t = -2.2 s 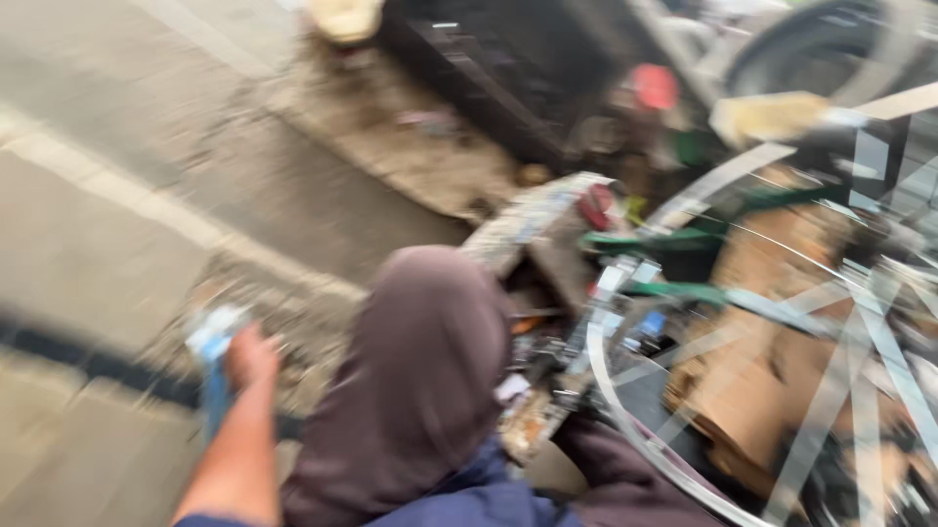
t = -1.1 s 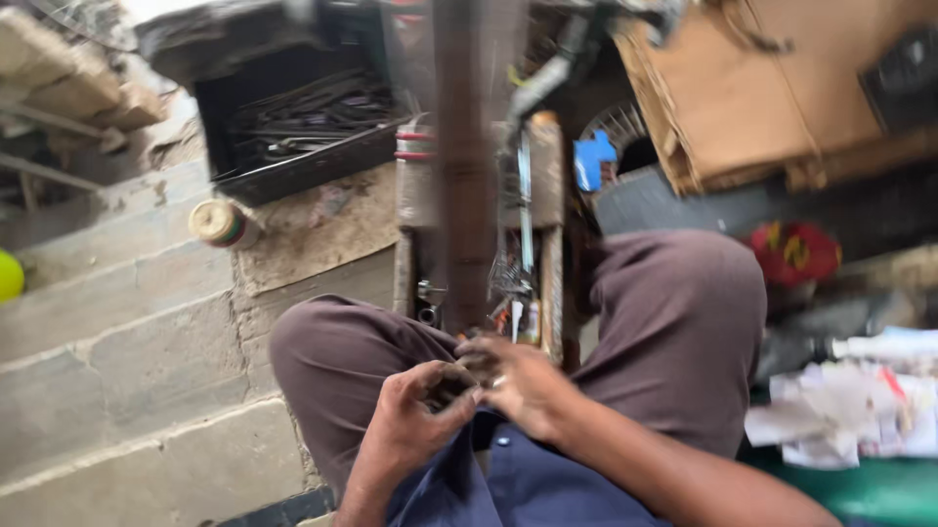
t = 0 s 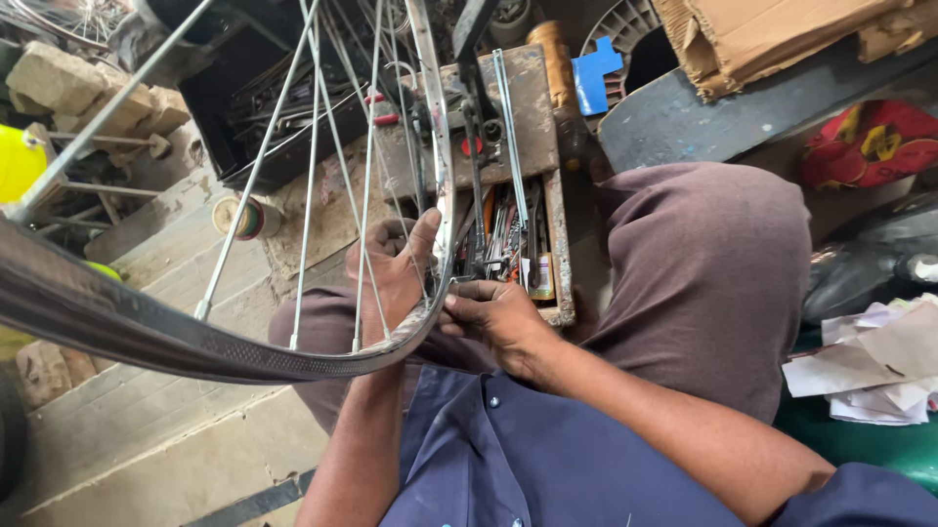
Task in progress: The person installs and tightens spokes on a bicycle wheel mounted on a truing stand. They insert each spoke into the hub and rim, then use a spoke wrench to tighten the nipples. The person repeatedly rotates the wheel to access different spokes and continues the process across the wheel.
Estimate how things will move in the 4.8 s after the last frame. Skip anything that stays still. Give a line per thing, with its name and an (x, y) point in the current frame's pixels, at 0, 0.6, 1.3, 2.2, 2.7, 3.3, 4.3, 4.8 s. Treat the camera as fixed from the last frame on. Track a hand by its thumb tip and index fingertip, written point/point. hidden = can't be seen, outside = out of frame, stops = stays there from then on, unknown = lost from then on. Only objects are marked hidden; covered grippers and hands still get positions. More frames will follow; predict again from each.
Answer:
spoked metal bicycle wheel: (330, 161) (338, 181) (344, 187) (351, 196) (348, 194) (349, 183) (315, 94) (320, 60)
left hand: (436, 214)/(421, 236) (439, 215)/(433, 242) (439, 213)/(439, 245) (446, 211)/(442, 243) (445, 210)/(439, 243) (444, 210)/(438, 242) (442, 269)/(441, 237) (461, 261)/(452, 236)
right hand: (454, 296)/(445, 299) (457, 287)/(446, 282) (456, 288)/(445, 280) (461, 285)/(456, 263) (458, 288)/(451, 268) (455, 284)/(447, 267) (455, 283)/(445, 271) (462, 277)/(449, 269)

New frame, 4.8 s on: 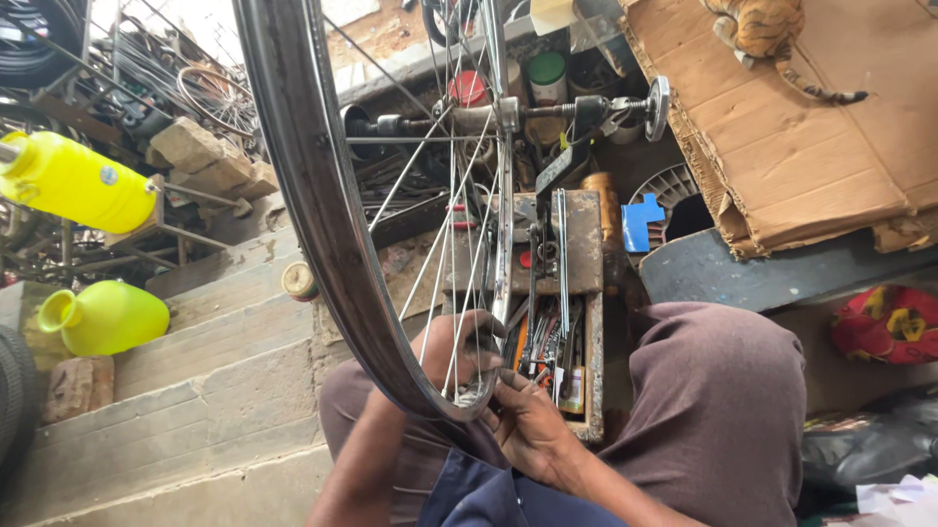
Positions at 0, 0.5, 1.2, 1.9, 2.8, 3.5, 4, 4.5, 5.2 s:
spoked metal bicycle wheel: (418, 176) (425, 175) (418, 175) (417, 178) (404, 170) (406, 192) (403, 229) (405, 239) (403, 263)
left hand: (502, 360)/(497, 335) (499, 363)/(484, 340) (500, 357)/(495, 332) (497, 361)/(493, 337) (485, 364)/(486, 341) (478, 371)/(477, 346) (430, 306)/(442, 310) (471, 326)/(470, 333) (482, 316)/(473, 344)
right hand: (497, 376)/(486, 366) (501, 376)/(489, 369) (505, 415)/(484, 388) (499, 407)/(480, 387) (480, 386)/(476, 393) (472, 404)/(464, 401) (467, 405)/(459, 402) (471, 396)/(464, 392) (472, 397)/(466, 394)

